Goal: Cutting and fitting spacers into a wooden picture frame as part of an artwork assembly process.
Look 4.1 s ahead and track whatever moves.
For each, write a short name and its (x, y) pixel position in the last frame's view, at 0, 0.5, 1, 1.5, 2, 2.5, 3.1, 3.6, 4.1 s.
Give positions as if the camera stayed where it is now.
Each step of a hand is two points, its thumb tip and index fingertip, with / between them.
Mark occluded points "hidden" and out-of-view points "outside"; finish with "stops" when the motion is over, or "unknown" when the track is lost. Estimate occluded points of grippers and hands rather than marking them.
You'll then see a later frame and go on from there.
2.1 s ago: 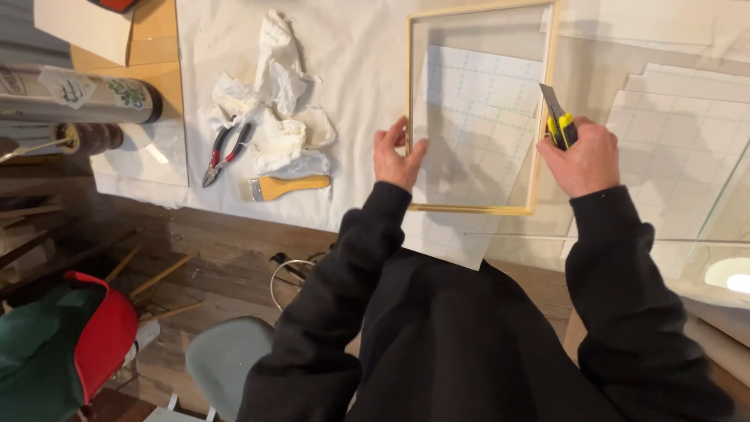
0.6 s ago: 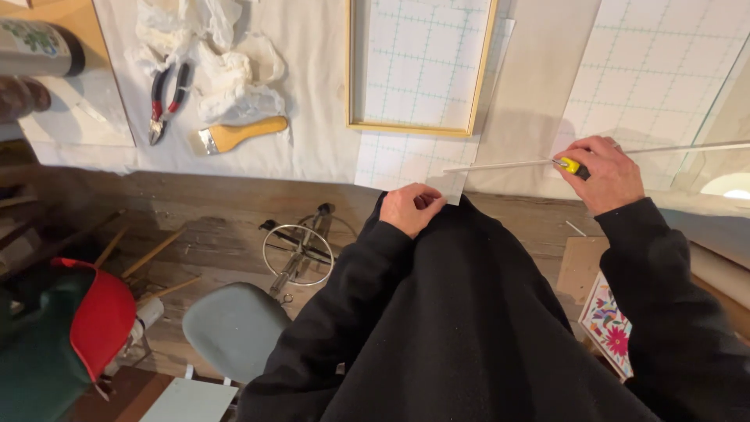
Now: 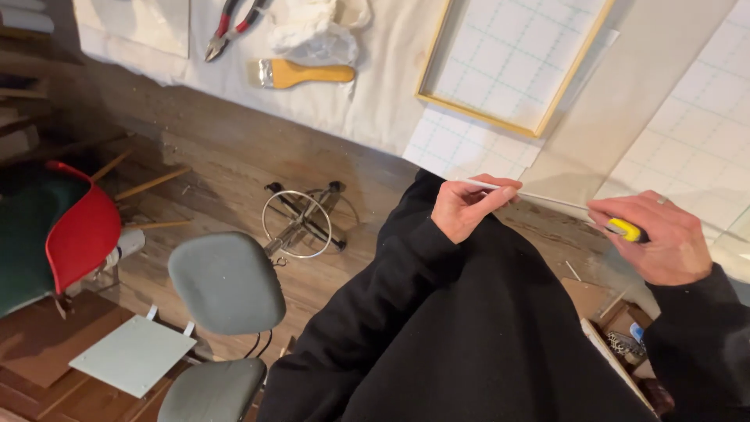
yellow and black utility knife: (625, 230) (649, 229) (612, 223) (562, 267) (584, 284) (634, 199) (612, 173) (604, 174) (592, 179)
long white spacer strip: (609, 213) (600, 223) (589, 213) (507, 248) (531, 254) (597, 170) (578, 142) (577, 146) (578, 153)
left hand: (506, 192)/(518, 186) (480, 172)/(489, 168) (482, 178)/(489, 164) (445, 233)/(455, 230) (243, 203)/(282, 213) (472, 172)/(484, 138) (473, 142)/(482, 107) (470, 144)/(478, 110) (477, 136)/(484, 111)
right hand: (600, 227)/(595, 202) (608, 230)/(607, 213) (589, 218)/(588, 203) (535, 269)/(525, 242) (555, 276)/(549, 251) (613, 193)/(616, 178) (601, 166)/(599, 149) (593, 169)/(592, 151) (589, 175)/(585, 157)

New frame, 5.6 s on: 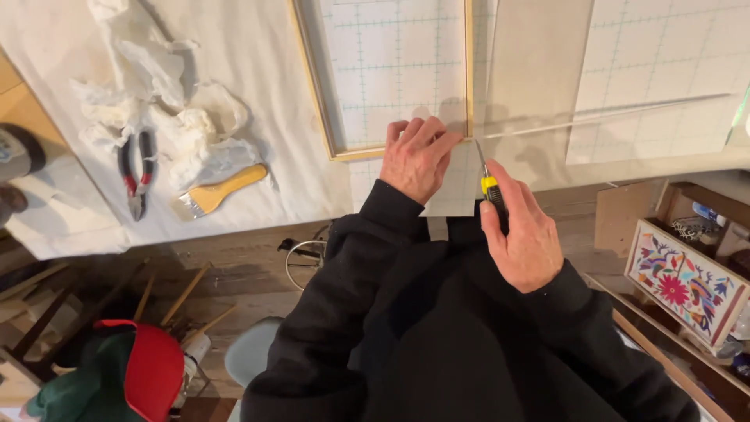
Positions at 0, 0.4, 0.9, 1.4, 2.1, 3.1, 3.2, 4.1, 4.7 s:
yellow and black utility knife: (491, 192) (481, 183) (477, 180) (475, 179) (483, 187) (467, 224) stops
long white spacer strip: (551, 127) (544, 128) (544, 125) (545, 125) (546, 129) (512, 167) (511, 169) (494, 175) (488, 177)
left hand: (445, 148)/(458, 137) (448, 149)/(463, 134) (446, 147)/(463, 133) (443, 151)/(461, 135) (448, 150)/(458, 138) (432, 203)/(444, 182) (434, 204)/(446, 184) (434, 204)/(441, 192) (430, 206)/(440, 190)
right hand: (485, 207)/(492, 162) (475, 198)/(481, 155) (472, 192)/(478, 150) (470, 194)/(475, 151) (481, 202)/(487, 160) (466, 245)/(470, 210) stops

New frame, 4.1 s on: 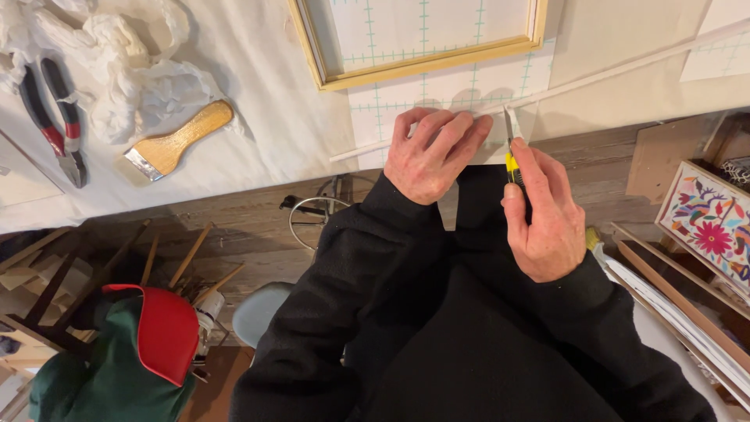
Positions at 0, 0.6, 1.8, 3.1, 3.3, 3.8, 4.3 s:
yellow and black utility knife: (513, 164) (511, 165) (510, 164) (510, 146) (511, 146) (508, 143) (513, 156)
long white spacer strip: (562, 88) (558, 93) (562, 91) (612, 68) (622, 63) (619, 61) (673, 47)

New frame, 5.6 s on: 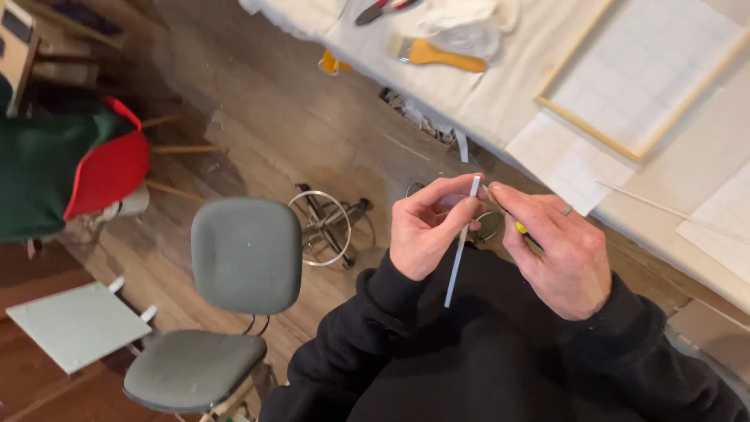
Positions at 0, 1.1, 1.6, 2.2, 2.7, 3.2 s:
yellow and black utility knife: (521, 229) hidden hidden (401, 161) (396, 173) (390, 143)
short white spacer strip: (462, 241) (334, 216) (335, 213) (352, 171) (315, 157) (324, 148)
left hand: (472, 203)/(478, 176) (345, 182)/(351, 157) (341, 177)/(349, 156) (345, 181)/(347, 168) (335, 175)/(323, 157) (337, 179)/(322, 167)
right hand: (507, 219)/(500, 185) (373, 175)/(344, 142) (369, 173)/(339, 142) (364, 167)/(362, 152) (361, 171)/(358, 157) (359, 185)/(353, 169)

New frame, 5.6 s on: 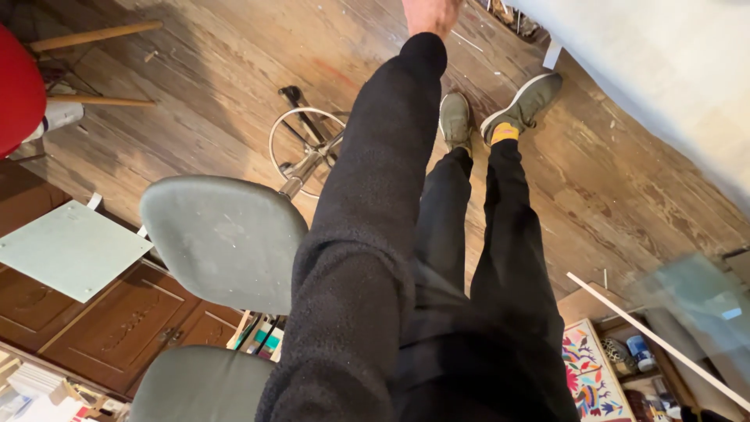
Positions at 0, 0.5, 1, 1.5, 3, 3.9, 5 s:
short white spacer strip: hidden (627, 362) outside outside outside outside outside

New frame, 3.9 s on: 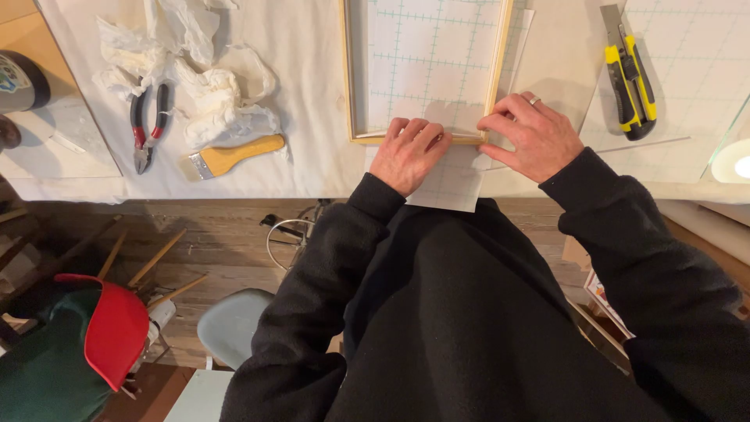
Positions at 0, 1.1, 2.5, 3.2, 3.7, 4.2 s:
wooden picture frame: (424, 56) (433, 57) (442, 31) (440, 43) (445, 49) (445, 50)
left hand: (435, 151)/(445, 136) (379, 142)/(381, 136) (376, 146)/(376, 138) (377, 145)/(374, 139) (377, 146)/(376, 138) (367, 147)/(363, 128)
right hand: (483, 151)/(485, 128) (483, 145)/(488, 139) (486, 146)/(490, 140) (486, 149)/(490, 141) (491, 151)/(495, 142) (495, 150)/(502, 134)

